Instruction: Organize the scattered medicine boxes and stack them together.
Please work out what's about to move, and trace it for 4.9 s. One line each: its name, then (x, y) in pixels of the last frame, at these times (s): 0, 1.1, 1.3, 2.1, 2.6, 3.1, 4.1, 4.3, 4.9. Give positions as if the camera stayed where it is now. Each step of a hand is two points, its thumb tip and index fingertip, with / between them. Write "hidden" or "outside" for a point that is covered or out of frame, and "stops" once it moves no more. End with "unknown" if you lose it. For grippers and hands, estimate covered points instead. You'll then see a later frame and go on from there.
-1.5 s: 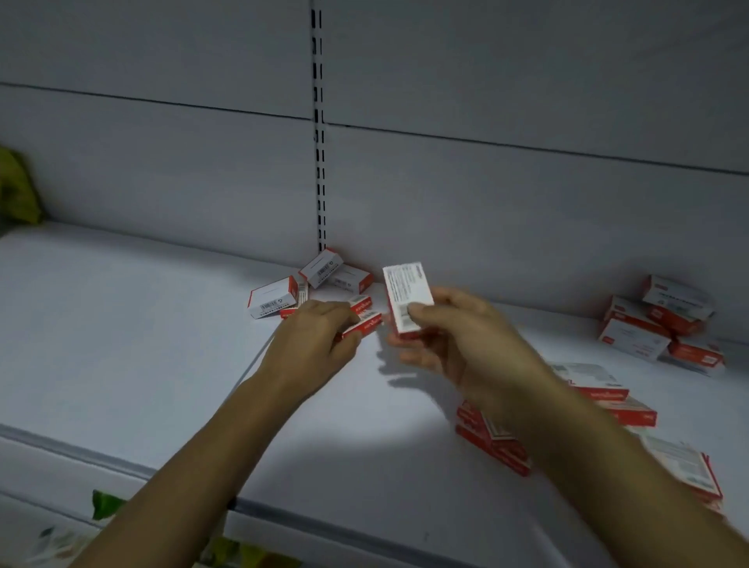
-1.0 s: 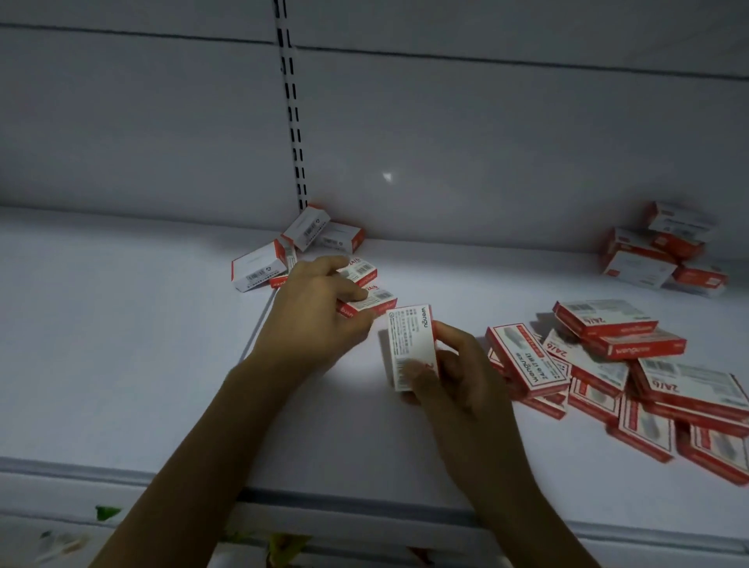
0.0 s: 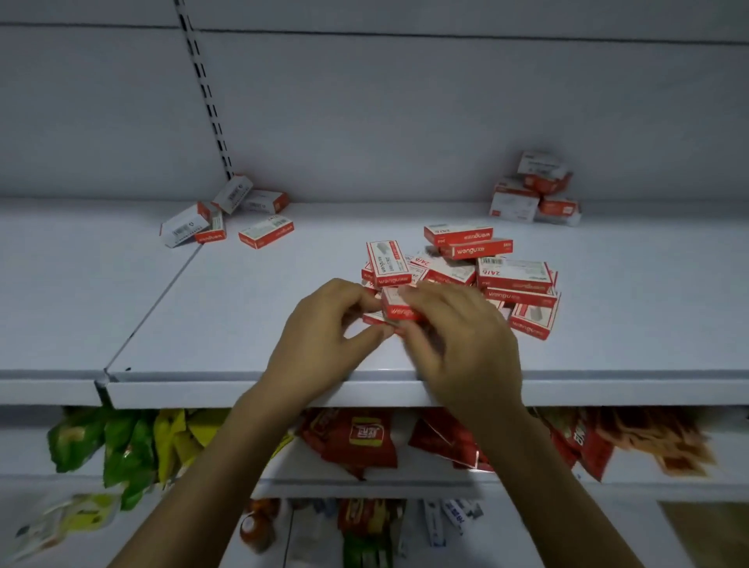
flat red and white box: (400, 303) (417, 304) stops
flat red and white box: (377, 319) (393, 321) stops
flat red and white box: (267, 232) (267, 232) (259, 237) (275, 237) (337, 186) (561, 174) (523, 259) (512, 253) (509, 254)
thick white box with red ends: (185, 224) (185, 224) (182, 230) (199, 209) (296, 210) (418, 184) (490, 189) (499, 187) (489, 180)
left hand: (392, 324)/(387, 306) (224, 268)/(230, 254) (186, 240)/(184, 206) (189, 199)/(201, 191) (287, 197)/(306, 197) (428, 175)/(430, 155) (509, 193)/(497, 161) (516, 195)/(504, 158) (496, 194)/(483, 167)
right hand: (401, 317)/(407, 287) (218, 254)/(233, 234) (221, 228)/(240, 210) (230, 231)/(262, 213) (284, 181)/(322, 147) (523, 160)/(553, 147) (518, 246)/(524, 255) (516, 237)/(538, 249) (513, 236)/(528, 249)

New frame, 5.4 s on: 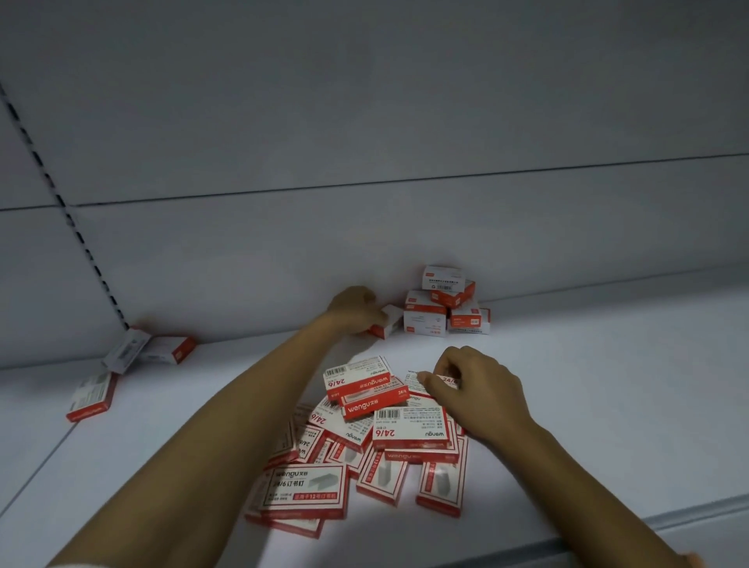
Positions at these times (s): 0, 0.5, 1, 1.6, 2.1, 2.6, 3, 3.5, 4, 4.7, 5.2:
flat red and white box: (92, 396) (92, 396) (99, 397) (106, 398) (108, 409) (164, 405) (291, 416) (275, 419) (269, 420) stops
thick white box with red ends: (126, 350) (126, 350) (126, 350) (125, 349) (144, 349) (205, 328) (312, 312) (382, 322) (388, 346) (376, 332) (377, 335)
left hand: (386, 318)/(373, 299) (291, 355)/(293, 337) (116, 425)/(120, 391) (121, 407)/(108, 373) (107, 408)/(122, 386) (175, 420)/(187, 366) (304, 420)/(315, 395) (286, 410)/(288, 358) (273, 378)/(281, 355) (257, 377)/(283, 369) (189, 355)/(190, 338)
right hand: (419, 366)/(437, 374) (394, 327)/(401, 336) (59, 439)/(96, 393) (116, 355)/(132, 338) (124, 356)/(130, 322) (182, 330)/(194, 293) (298, 311)/(310, 272) (380, 322)/(383, 298) (385, 360)/(386, 343) (383, 337)/(378, 319) (214, 338)/(223, 325)

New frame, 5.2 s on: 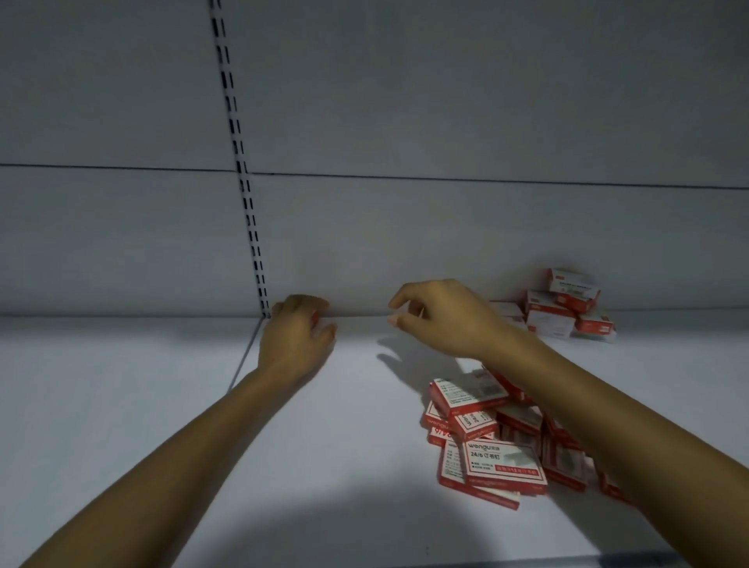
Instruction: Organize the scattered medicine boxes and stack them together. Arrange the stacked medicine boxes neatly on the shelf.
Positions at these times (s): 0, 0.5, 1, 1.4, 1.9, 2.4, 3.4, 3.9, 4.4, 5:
thick white box with red ends: (301, 318) (308, 320) (356, 303) (514, 291) (491, 298) (498, 314) stops
flat red and white 24/6 box: (582, 417) (582, 417) (582, 417) (582, 417) (582, 417) (582, 417) (582, 418) (620, 408) (570, 332) (367, 291)
flat red and white 24/6 box: (594, 445) (594, 445) (594, 445) (594, 445) (594, 445) (594, 445) (589, 442) (631, 429) (579, 358) (363, 312)
left hand: (333, 325)/(325, 310) (315, 320)/(315, 318) (366, 323)/(355, 274) (521, 360)/(504, 266) (599, 392)/(572, 307) (581, 402)/(532, 340) (601, 439)/(586, 385) (637, 428)/(614, 387) (556, 339)/(541, 306) (362, 308)/(350, 289)
right hand: (391, 312)/(389, 301) (332, 357)/(335, 333) (365, 312)/(374, 283) (492, 299)/(513, 268) (492, 304)/(494, 289) (515, 318)/(511, 301) (584, 437)/(571, 394) (627, 435)/(626, 395) (577, 368)/(578, 315) (372, 311)/(361, 311)

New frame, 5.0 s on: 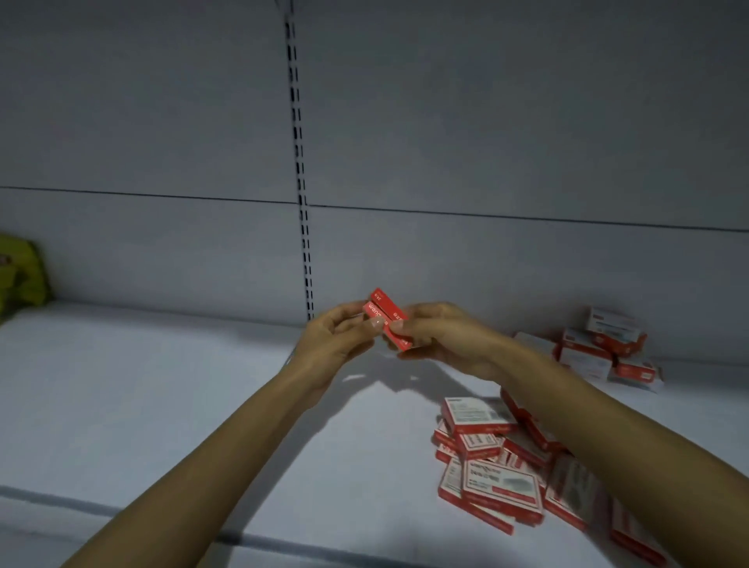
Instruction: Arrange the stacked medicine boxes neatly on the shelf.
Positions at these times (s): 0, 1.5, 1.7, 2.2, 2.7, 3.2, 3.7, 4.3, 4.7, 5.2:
flat red and white 24/6 box: (390, 309) (335, 328) (346, 343) (352, 338) (328, 339) (332, 329) (337, 327) stops
flat red and white 24/6 box: (384, 327) (303, 347) (323, 351) (326, 343) (323, 348) (330, 340) (334, 340) (336, 334) stops
left hand: (381, 323)/(376, 307) (305, 326)/(322, 335) (331, 344)/(334, 324) (327, 350)/(332, 332) (326, 357)/(320, 312) (321, 335)/(319, 316) (319, 330)/(327, 320) (319, 323)/(329, 313) (325, 329)/(327, 319) (318, 329)/(324, 317)
right hand: (391, 326)/(382, 326) (325, 340)/(331, 336) (335, 356)/(348, 337) (366, 325)/(344, 349) (337, 321)/(352, 346) (331, 338)/(343, 323) (343, 336)/(344, 323) (346, 329)/(350, 323) (345, 328)/(346, 319) (341, 309)/(355, 290)

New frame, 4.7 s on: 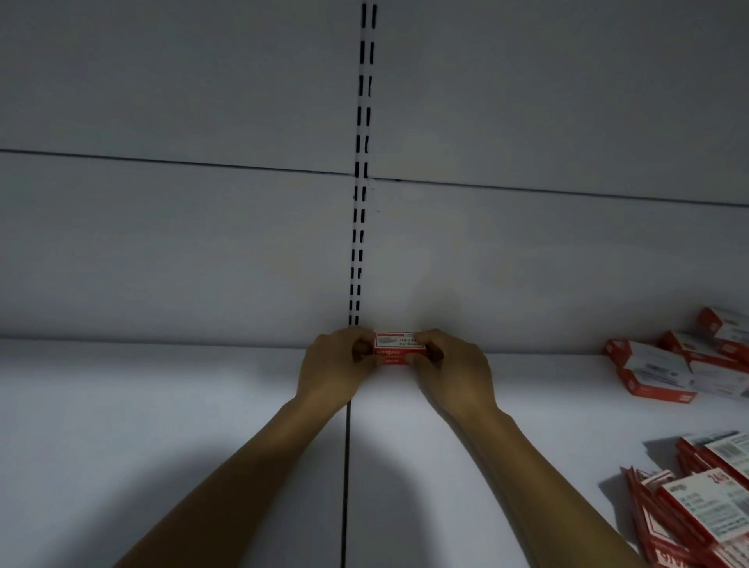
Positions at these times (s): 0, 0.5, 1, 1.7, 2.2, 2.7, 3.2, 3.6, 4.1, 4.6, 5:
flat red and white box: (712, 504) (712, 504) (718, 505) (715, 501) (648, 473) (660, 520) outside (534, 529) (420, 387) (465, 403) (469, 363)
flat red and white box: (734, 558) (734, 558) (734, 558) (734, 558) (702, 522) outside outside (673, 467) (523, 377) (514, 372) (540, 372)
left hand: (381, 354)/(380, 339) (391, 364)/(392, 343) (743, 526)/(695, 447) (733, 533)/(694, 450) (695, 490)/(640, 406) (703, 545)/(645, 426) outside (547, 471)/(540, 430) (424, 407)/(420, 371) (465, 416)/(438, 375) (473, 384)/(431, 360)
right hand: (412, 353)/(408, 339) (433, 338)/(440, 306) outside outside (706, 531)/(683, 452) (741, 528)/(728, 440) outside (625, 476)/(620, 395) (509, 387)/(494, 337) (501, 380)/(486, 343) (525, 380)/(514, 346)

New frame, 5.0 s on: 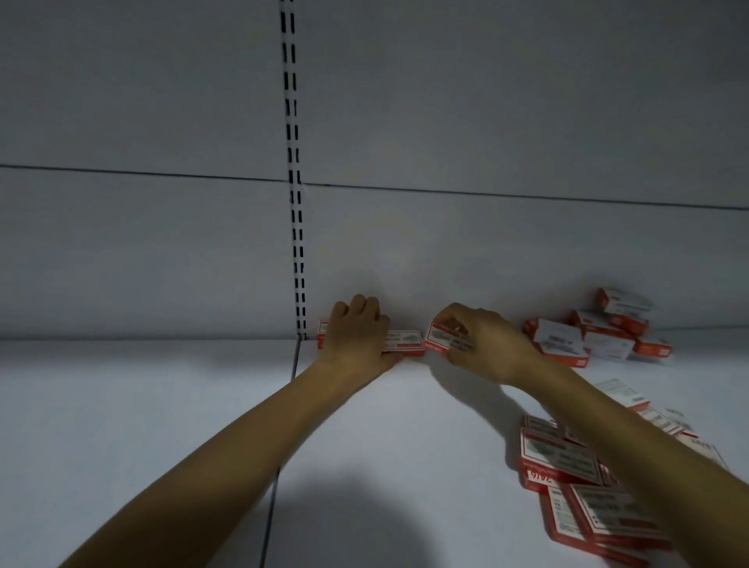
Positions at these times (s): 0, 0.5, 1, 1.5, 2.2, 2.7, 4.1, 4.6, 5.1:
flat red and white box: (401, 342) (390, 347) (381, 346) (380, 342) stops
flat red and white 24/6 box: (324, 328) (348, 330) (348, 329) (348, 328) (334, 327) stops
flat red and white 24/6 box: (322, 343) (348, 343) (349, 344) (349, 344) (334, 341) stops
flat red and white box: (448, 340) (403, 329) (383, 330) stops
flat red and white 24/6 box: (621, 395) (621, 395) (621, 395) (621, 395) (621, 395) (605, 404) (575, 408) (458, 373) (443, 401)
flat red and white box: (561, 457) (561, 457) (561, 457) (561, 457) (561, 457) (571, 458) (491, 444) (381, 398) (363, 383)
left hand: (405, 360)/(370, 342) (354, 356)/(343, 335) (351, 350)/(344, 321) (351, 356)/(344, 323) (443, 357)/(438, 317) (595, 453)/(564, 396) (494, 461)/(488, 420) (378, 417)/(372, 381) (361, 394)/(358, 369)
right hand: (445, 352)/(437, 324) (405, 339)/(393, 317) (385, 339)/(381, 318) (390, 334)/(393, 318) (484, 331)/(485, 304) (606, 432)/(584, 384) (574, 432)/(560, 373) (448, 385)/(450, 346) (414, 370)/(451, 384)

